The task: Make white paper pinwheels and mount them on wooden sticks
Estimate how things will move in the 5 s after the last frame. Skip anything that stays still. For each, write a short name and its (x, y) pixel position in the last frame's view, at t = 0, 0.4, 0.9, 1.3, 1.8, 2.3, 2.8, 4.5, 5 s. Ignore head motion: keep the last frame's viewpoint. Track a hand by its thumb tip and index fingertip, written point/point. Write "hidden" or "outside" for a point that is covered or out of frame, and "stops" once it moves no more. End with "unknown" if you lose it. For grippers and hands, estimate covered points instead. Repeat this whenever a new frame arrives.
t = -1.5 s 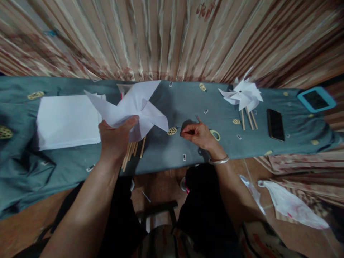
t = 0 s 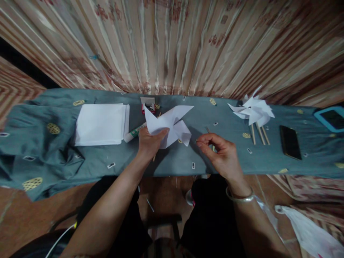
white paper pinwheel: (171, 127) (180, 131) (179, 134) (179, 135) (179, 135) (179, 135) (178, 135) stops
small metal thumbtack: hidden (186, 138) (181, 137) (180, 136) (180, 137) stops
left hand: (169, 129)/(164, 129) (177, 134)/(171, 130) (179, 135)/(175, 133) (179, 136)/(175, 133) (178, 136)/(174, 134) (177, 138)/(174, 136) (177, 139)/(172, 136) (176, 140)/(169, 134) (178, 139)/(170, 133)
right hand: (198, 143)/(197, 145) (189, 140)/(187, 141) (184, 139)/(181, 140) (184, 139)/(181, 139) (183, 139)/(181, 141) (182, 140)/(181, 140) (180, 139)/(180, 140) (180, 139)/(191, 121) (180, 139)/(189, 121)

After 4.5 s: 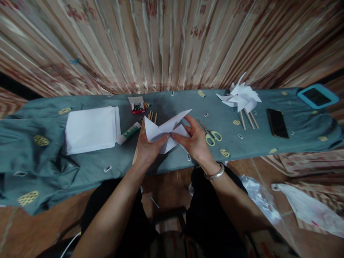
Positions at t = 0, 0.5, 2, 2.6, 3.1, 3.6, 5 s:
white paper pinwheel: (169, 133) (169, 134) (168, 134) (168, 134) (169, 134) (169, 136) (189, 144)
left hand: (168, 136)/(161, 131) (169, 135)/(162, 130) (169, 134)/(162, 132) (168, 135)/(162, 132) (168, 135)/(162, 132) (170, 138)/(164, 133) (169, 127)/(168, 124)
right hand: (171, 134)/(180, 115) (170, 134)/(179, 116) (170, 135)/(175, 123) (169, 135)/(174, 124) (170, 135)/(174, 124) (171, 136)/(175, 124) (194, 147)/(197, 132)

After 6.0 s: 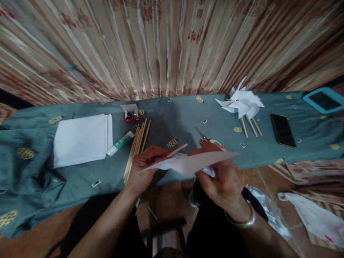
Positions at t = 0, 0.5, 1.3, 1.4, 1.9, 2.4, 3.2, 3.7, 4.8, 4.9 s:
white paper pinwheel: (184, 163) (184, 170) (186, 171) (186, 171) (182, 152) (176, 155) (160, 175) (164, 170) stops
wooden stick: (169, 156) (170, 160) (171, 161) (171, 161) hidden hidden (148, 236) (156, 219) (159, 216) (158, 217)
left hand: (170, 161)/(169, 156) (172, 161)/(172, 160) (173, 162)/(173, 161) (172, 162)/(172, 161) (174, 163)/(170, 163) (167, 173)/(167, 167) (159, 204)/(157, 200) (163, 196)/(160, 193) (164, 194)/(161, 189) (164, 193)/(161, 189)
right hand: (196, 162)/(196, 147) (193, 173)/(193, 153) (194, 174)/(190, 154) (195, 175)/(192, 155) (185, 150)/(189, 139) (180, 155)/(182, 141) (164, 174)/(160, 165) (166, 169)/(162, 162) (166, 169)/(166, 164) (166, 169)/(165, 164)

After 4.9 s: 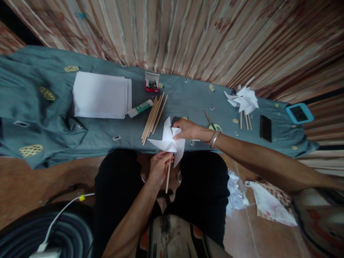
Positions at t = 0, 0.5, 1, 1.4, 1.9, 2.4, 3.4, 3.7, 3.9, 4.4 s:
white paper pinwheel: (173, 140) (172, 139) (171, 140) (170, 139) (171, 139) (170, 137) (176, 135) (176, 135) (178, 135) (173, 135)
wooden stick: (169, 170) (170, 169) (169, 171) (171, 170) (171, 168) (171, 168) (175, 163) stops
left hand: (176, 153)/(171, 152) (179, 159)/(176, 157) (176, 156)/(173, 156) (177, 167)/(175, 166) (176, 166)/(176, 170) (176, 166)/(175, 165) (182, 162)/(179, 161) (181, 162)/(178, 162) (181, 161)/(178, 163) (180, 160)/(177, 164)
right hand: (176, 139)/(174, 135) (175, 139)/(173, 134) (174, 139)/(172, 133) (174, 139)/(173, 134) (174, 138)/(172, 134) (172, 135)/(173, 131) (184, 151)/(180, 149) (180, 155)/(177, 150) (178, 155)/(180, 141) (177, 132)/(176, 136)

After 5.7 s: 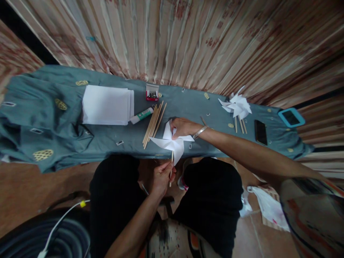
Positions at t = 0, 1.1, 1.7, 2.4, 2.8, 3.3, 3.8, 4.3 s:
wooden stick: (172, 164) (171, 174) (169, 174) (152, 161) (154, 157) (155, 156) (173, 128) (177, 124)
left hand: (176, 161)/(176, 167) (175, 181)/(172, 182) (174, 181)/(172, 179) (156, 168)/(155, 164) (159, 164)/(157, 161) (160, 162)/(157, 159) (175, 132)/(173, 133) (178, 132)/(174, 133)
right hand: (175, 138)/(172, 134) (177, 139)/(178, 134) (175, 142)/(175, 136) (177, 141)/(177, 141) (177, 141)/(175, 139) (176, 141)/(174, 132) stops

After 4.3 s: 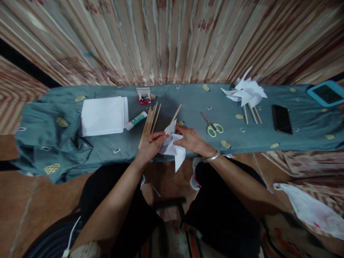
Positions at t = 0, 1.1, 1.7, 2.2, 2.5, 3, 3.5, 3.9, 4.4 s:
white paper pinwheel: (173, 143) (171, 144) (175, 140) (193, 111) (189, 109) (190, 128) (206, 113) (201, 110) (201, 111)
wooden stick: (169, 126) (165, 129) (151, 117) (153, 117) (157, 114) (172, 119) (191, 109) (193, 111) (194, 113)
left hand: (170, 135)/(169, 135) (166, 135)/(166, 136) (153, 124)/(153, 125) (157, 122)/(157, 123) (161, 119)/(161, 120) (171, 132)/(168, 134) (180, 134)/(178, 143) (180, 137)/(175, 140) (179, 138)/(175, 144)
right hand: (174, 143)/(172, 133) (173, 144)/(171, 145) (175, 138)/(174, 139) (196, 112)/(198, 113) (190, 110)/(191, 109) (202, 128)/(193, 122) (219, 116)/(212, 107) (216, 111)/(207, 105) (219, 114)/(209, 106)

